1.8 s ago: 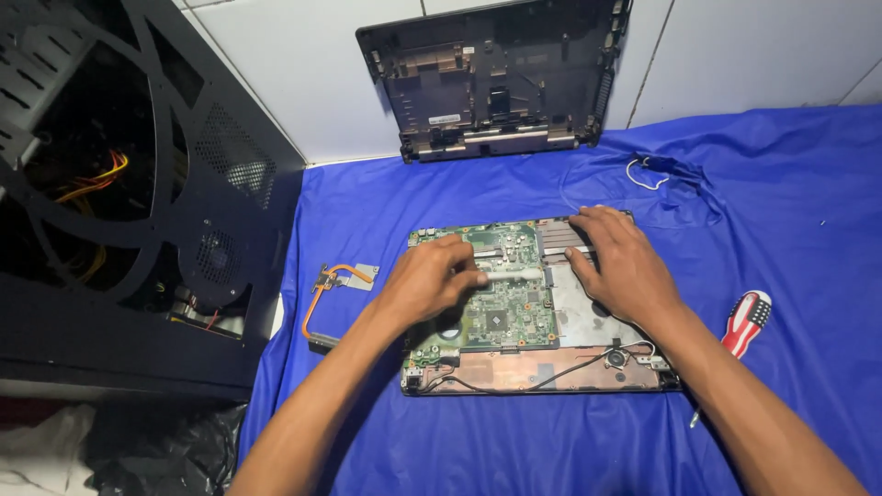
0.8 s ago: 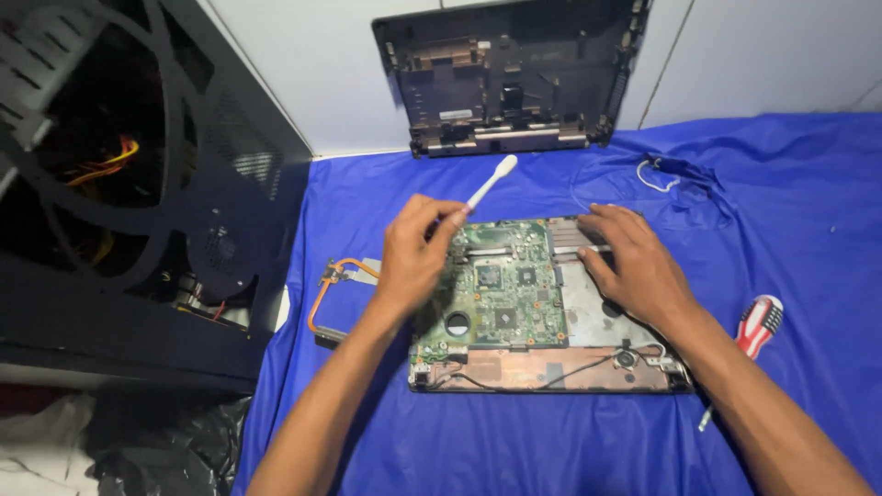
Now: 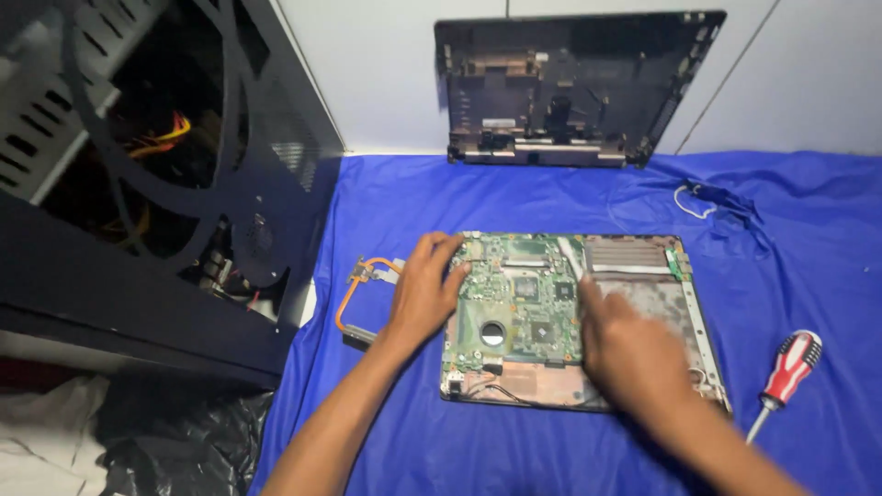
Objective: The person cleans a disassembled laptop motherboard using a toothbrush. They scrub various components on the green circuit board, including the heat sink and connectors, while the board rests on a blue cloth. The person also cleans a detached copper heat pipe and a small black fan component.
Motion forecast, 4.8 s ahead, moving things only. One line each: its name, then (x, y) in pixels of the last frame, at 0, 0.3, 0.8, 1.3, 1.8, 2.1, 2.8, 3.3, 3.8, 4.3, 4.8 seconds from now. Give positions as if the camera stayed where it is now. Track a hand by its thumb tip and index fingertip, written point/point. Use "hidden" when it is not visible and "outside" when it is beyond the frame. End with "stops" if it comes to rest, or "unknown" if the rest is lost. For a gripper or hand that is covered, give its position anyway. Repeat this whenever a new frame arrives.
white toothbrush: (582, 277) (570, 273) (537, 293) (502, 280) (499, 314) (513, 264) (541, 299) (510, 276) (506, 260) (495, 235) (597, 245)
left hand: (467, 265)/(461, 235) (462, 267)/(456, 237) (461, 266)/(454, 237) (461, 270)/(457, 242) (452, 264)/(453, 238) (440, 267)/(453, 237) (439, 270)/(453, 237) (439, 270)/(455, 245) (439, 271)/(454, 244) (441, 266)/(447, 240) (441, 264)/(447, 237)
right hand: (583, 319)/(584, 278) (580, 316)/(576, 272) (547, 344)/(543, 294) (507, 327)/(501, 285) (530, 369)/(505, 318) (564, 281)/(522, 262) (582, 305)/(547, 294) (546, 290)/(526, 282) (521, 309)/(512, 269) (528, 242)/(503, 234) (639, 260)/(607, 245)

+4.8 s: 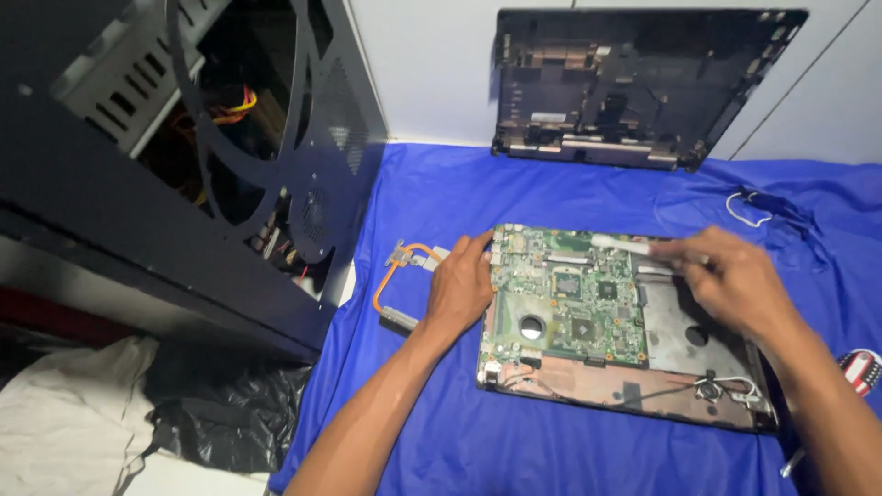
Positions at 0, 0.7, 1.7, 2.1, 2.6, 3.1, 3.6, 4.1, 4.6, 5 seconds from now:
white toothbrush: (645, 248) (652, 262) (690, 309) (665, 337) (652, 339) (640, 339) (648, 335) (666, 299) (676, 274) (667, 262)
right hand: (690, 267)/(656, 249) (696, 281)/(664, 265) (705, 286)/(725, 305) (674, 302)/(701, 322) (660, 303)/(688, 323) (641, 306)/(672, 325) (654, 303)/(689, 320) (682, 277)/(700, 287) (686, 269)/(714, 272) (689, 268)/(700, 262)

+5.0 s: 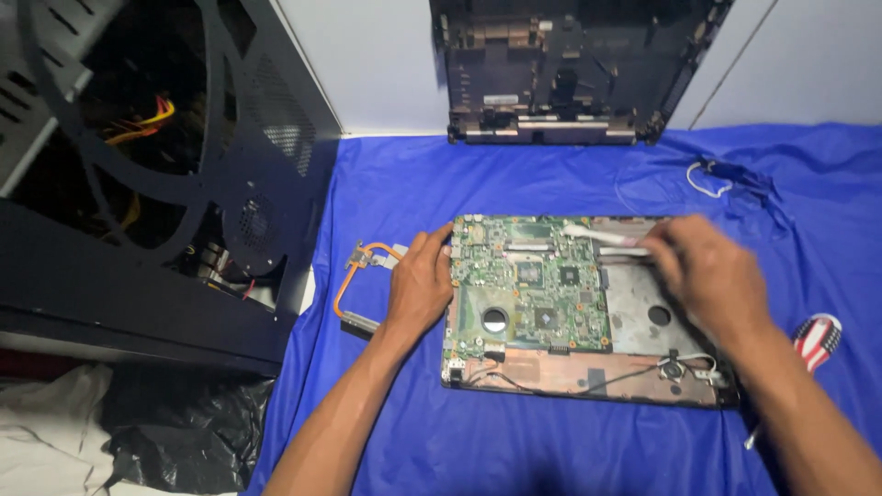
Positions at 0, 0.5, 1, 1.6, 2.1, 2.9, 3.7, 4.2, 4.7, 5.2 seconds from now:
white toothbrush: (624, 241) (589, 264) (590, 282) (580, 272) (582, 259) (541, 239) (542, 244) (505, 274) (517, 230) (511, 217)
right hand: (645, 246)/(657, 239) (603, 304)/(598, 288) (594, 318)/(589, 315) (587, 306)/(590, 303) (598, 294)/(600, 286) (567, 250)/(550, 241) (570, 260)/(549, 245) (504, 320)/(503, 301) (561, 245)/(527, 231) (542, 224)/(522, 215)

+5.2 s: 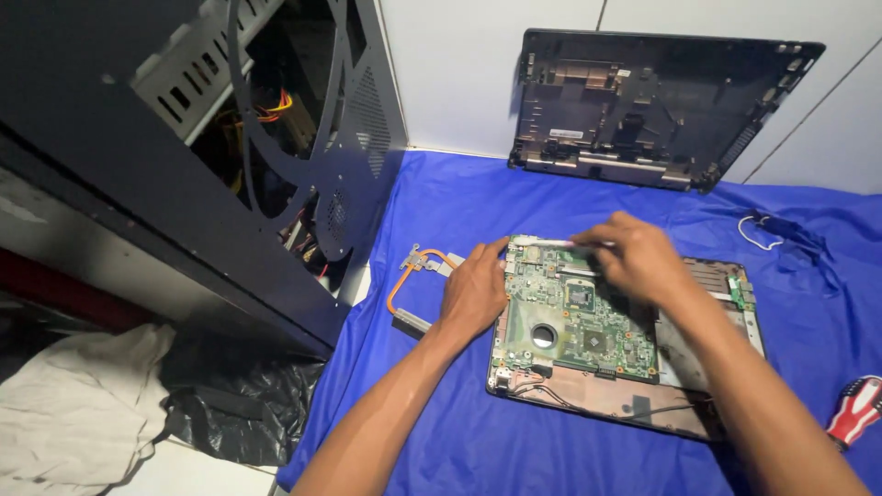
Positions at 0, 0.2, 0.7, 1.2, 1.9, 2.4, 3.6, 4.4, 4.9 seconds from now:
white toothbrush: (566, 242) (571, 242) (559, 277) (644, 314) (685, 312) (664, 338) (661, 351) (656, 353) (653, 338)
right hand: (597, 252)/(578, 242) (605, 254)/(587, 245) (590, 285)/(567, 278) (651, 303)/(665, 313) (700, 301)/(716, 309) (670, 325)/(693, 333) (676, 314)/(705, 337) (669, 317)/(696, 340) (667, 304)/(701, 326)

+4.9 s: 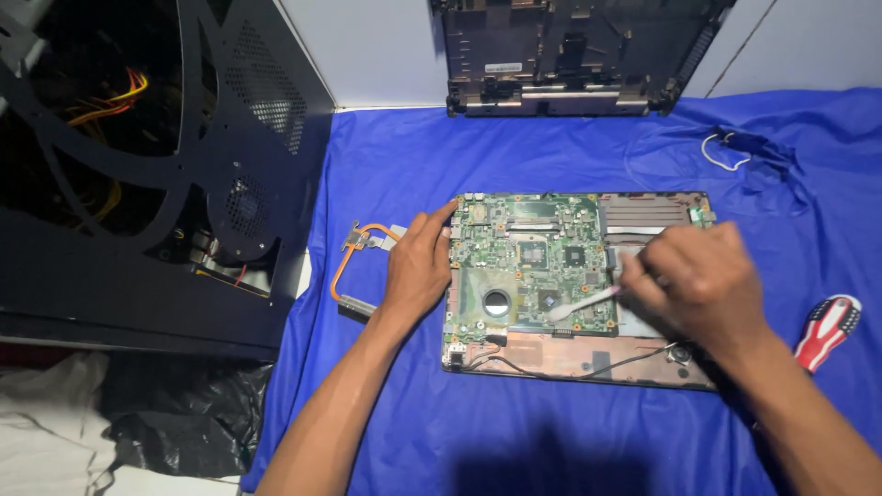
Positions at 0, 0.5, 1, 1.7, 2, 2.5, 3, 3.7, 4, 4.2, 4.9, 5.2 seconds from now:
white toothbrush: (611, 292) (607, 282) (522, 317) (511, 322) (505, 309) (502, 299) (458, 297) (460, 280) (470, 247) (468, 250) (521, 189) (526, 185)
right hand: (623, 253)/(660, 274) (621, 243)/(654, 267) (538, 321)/(539, 313) (523, 323)/(521, 315) (535, 318)/(520, 312) (522, 338)/(507, 305) (478, 335)/(472, 322) (472, 310)/(472, 284) (478, 283)/(480, 253) (475, 289)/(478, 258) (546, 198)/(531, 186) (558, 197)/(540, 185)

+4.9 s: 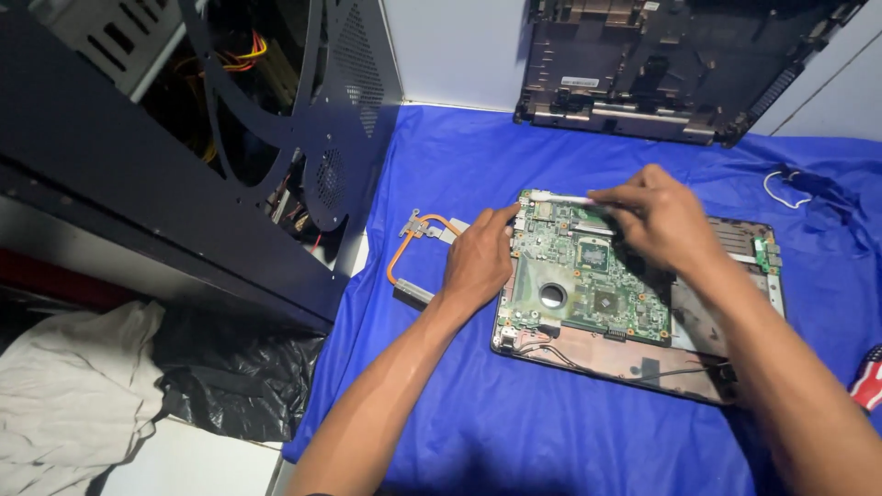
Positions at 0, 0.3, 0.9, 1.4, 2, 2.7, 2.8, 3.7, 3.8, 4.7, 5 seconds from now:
white toothbrush: (584, 201) (589, 198) (626, 220) (690, 244) (715, 256) (720, 287) (720, 289) (715, 313) (703, 320) (690, 319) (685, 320)
right hand: (609, 212)/(595, 199) (620, 213)/(604, 199) (661, 231)/(634, 213) (726, 261)/(707, 243) (740, 260)/(734, 247) (743, 291)/(734, 284) (742, 286)/(739, 278) (735, 316)/(725, 314) (713, 320)/(710, 320) (695, 314)/(706, 313) (697, 319)/(699, 313)

